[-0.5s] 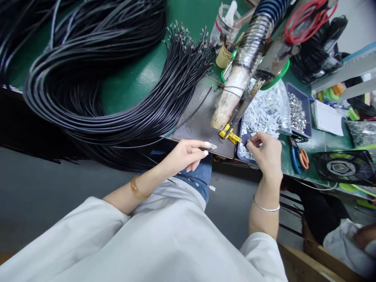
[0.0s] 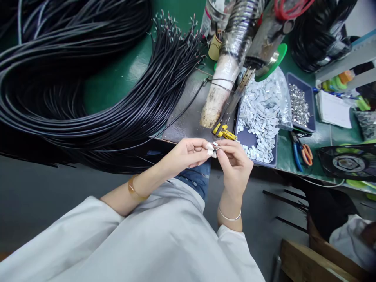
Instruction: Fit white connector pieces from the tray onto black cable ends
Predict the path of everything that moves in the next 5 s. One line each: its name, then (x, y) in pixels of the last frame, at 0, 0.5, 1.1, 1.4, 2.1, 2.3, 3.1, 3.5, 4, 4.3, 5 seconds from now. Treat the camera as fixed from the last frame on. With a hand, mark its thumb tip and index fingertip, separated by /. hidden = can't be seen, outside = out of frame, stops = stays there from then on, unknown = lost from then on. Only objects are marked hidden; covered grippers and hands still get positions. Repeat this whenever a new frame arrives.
black cable: (204, 150) (205, 152) (201, 151) (202, 146) (200, 142) (201, 141) (202, 136) (202, 136) (202, 137) (200, 141) hidden
white connector piece: (216, 145) (216, 147) (217, 144) (231, 141) (217, 141) (218, 140) (219, 134) (220, 137) (220, 138) (216, 143) hidden
left hand: (217, 153)/(211, 156) (222, 159)/(210, 164) (212, 156)/(213, 158) (216, 150)/(217, 152) (214, 145)/(213, 148) (215, 144)/(214, 146) (214, 139)/(215, 138) (213, 139)/(212, 141) (212, 140)/(213, 143) (212, 145)/(213, 148) (148, 125)/(128, 75)
right hand: (218, 151)/(215, 151) (218, 154)/(215, 154) (219, 152)/(218, 151) (233, 149)/(229, 148) (217, 153)/(218, 152) (218, 152)/(219, 153) (218, 149)/(218, 147) (218, 146)/(217, 144) (217, 144)/(217, 143) (217, 150)/(218, 151) (250, 151)/(253, 153)

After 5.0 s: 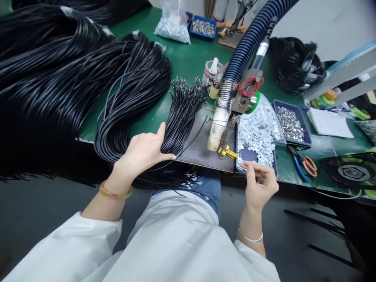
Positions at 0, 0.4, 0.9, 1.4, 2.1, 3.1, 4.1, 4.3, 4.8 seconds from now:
bundle of black cables: (112, 129) (103, 139) (112, 134) (112, 139) (112, 147) stops
black cable: hidden hidden hidden hidden (202, 156) (210, 165) stops
left hand: (173, 152)/(162, 123) (151, 167)/(154, 139) (153, 154)/(142, 138) unknown
right hand: (247, 166)/(249, 167) (245, 166)/(246, 167) (256, 162)/(258, 156) (250, 151)/(251, 153) (249, 153)/(249, 155) (228, 167)/(227, 168) (221, 168)/(219, 170) stops

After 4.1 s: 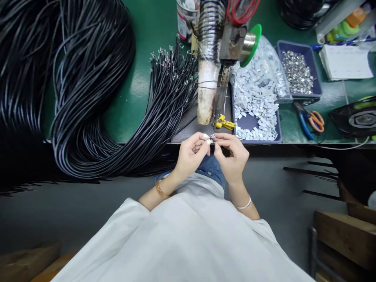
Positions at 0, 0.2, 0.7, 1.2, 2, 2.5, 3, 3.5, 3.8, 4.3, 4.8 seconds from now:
black cable: (203, 141) (204, 143) (205, 143) (208, 144) (207, 149) (202, 139) (201, 137) stops
white connector piece: (213, 136) (214, 136) (212, 136) (215, 135) (220, 134) (219, 138) (215, 135) (217, 128) (217, 129) (216, 130) (215, 131)
left hand: (215, 142)/(210, 147) (216, 143)/(210, 149) (215, 144)/(211, 148) (213, 146)/(213, 150) (219, 151)/(215, 153) (215, 137)/(209, 141) (216, 135)/(211, 139) (214, 131)/(213, 134) (213, 132)/(214, 133) (213, 133)/(213, 135) (215, 136)/(213, 137)
right hand: (217, 143)/(214, 145) (218, 141)/(216, 142) (215, 141)/(215, 142) (218, 144)/(216, 145) (225, 140)/(223, 144) (222, 147)/(221, 147) (220, 143)/(218, 143) (219, 138)/(218, 138) stops

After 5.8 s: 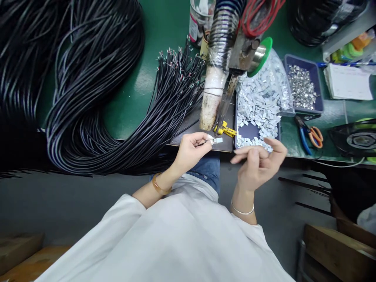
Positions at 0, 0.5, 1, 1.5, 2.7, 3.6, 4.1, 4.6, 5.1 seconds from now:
black cable: (203, 142) (204, 140) (204, 154) hidden hidden hidden hidden hidden hidden
black cable: hidden hidden hidden (193, 116) (205, 148) (205, 149) (202, 149) (202, 146) (201, 142)
white connector piece: (219, 140) (219, 136) (219, 156) hidden hidden hidden hidden hidden hidden
left hand: (214, 143)/(213, 145) (215, 141)/(214, 144) (212, 156)/(215, 160) (194, 127)/(199, 129) (223, 153)/(215, 150) (212, 149)/(213, 154) (216, 151)/(210, 155) (214, 150)/(211, 151) (216, 142)/(212, 146)
right hand: (250, 149)/(256, 143) (219, 145)/(219, 146) (264, 150)/(264, 153) (246, 124)/(248, 127) (219, 147)/(217, 147) (218, 148)/(215, 147) (219, 146)/(219, 150) (225, 150)/(225, 151) (218, 150)/(217, 152)

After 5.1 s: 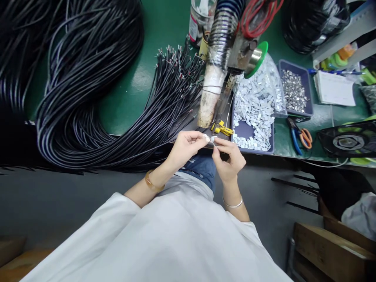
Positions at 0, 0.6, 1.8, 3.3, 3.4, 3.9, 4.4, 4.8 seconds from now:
black cable: (199, 139) (201, 135) (199, 140) (199, 139) (199, 139) (196, 152) hidden hidden
black cable: hidden hidden hidden hidden hidden hidden (181, 121) (215, 171)
left hand: (213, 140)/(209, 144) (215, 135)/(210, 139) (212, 142)/(209, 143) (209, 140)/(213, 140) (209, 141)/(213, 142) (203, 151)/(207, 149) (177, 122)/(182, 119) (223, 176)/(226, 167)
right hand: (215, 148)/(214, 149) (216, 142)/(215, 143) (217, 143)/(216, 143) (214, 144)/(213, 146) (214, 145)/(213, 147) (260, 141)/(265, 139) (239, 131)/(241, 133) (239, 136)/(241, 137)

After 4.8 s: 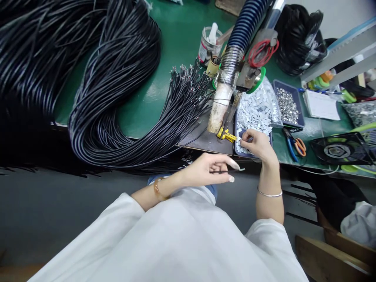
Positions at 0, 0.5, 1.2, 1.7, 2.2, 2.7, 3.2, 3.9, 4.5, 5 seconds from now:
black cable: (224, 172) (206, 149) (212, 151) (212, 149) (209, 146) (210, 142) (210, 140) (211, 142) stops
white connector piece: hidden (252, 140) (221, 147) (227, 143) (224, 146) (221, 141) stops
left hand: (233, 175)/(234, 168) (213, 151)/(213, 143) (227, 155)/(218, 157) (225, 154)/(223, 152) (220, 148)/(216, 150) (223, 144)/(220, 144) (220, 141)/(220, 142) (220, 144)/(219, 142) (220, 142)/(221, 142) (218, 144)/(220, 144)
right hand: (242, 143)/(244, 143) (250, 140)/(253, 145) (223, 151)/(221, 151) (233, 148)/(230, 148) (227, 151)/(226, 150) (222, 151)/(222, 151) (222, 147)/(221, 148) stops

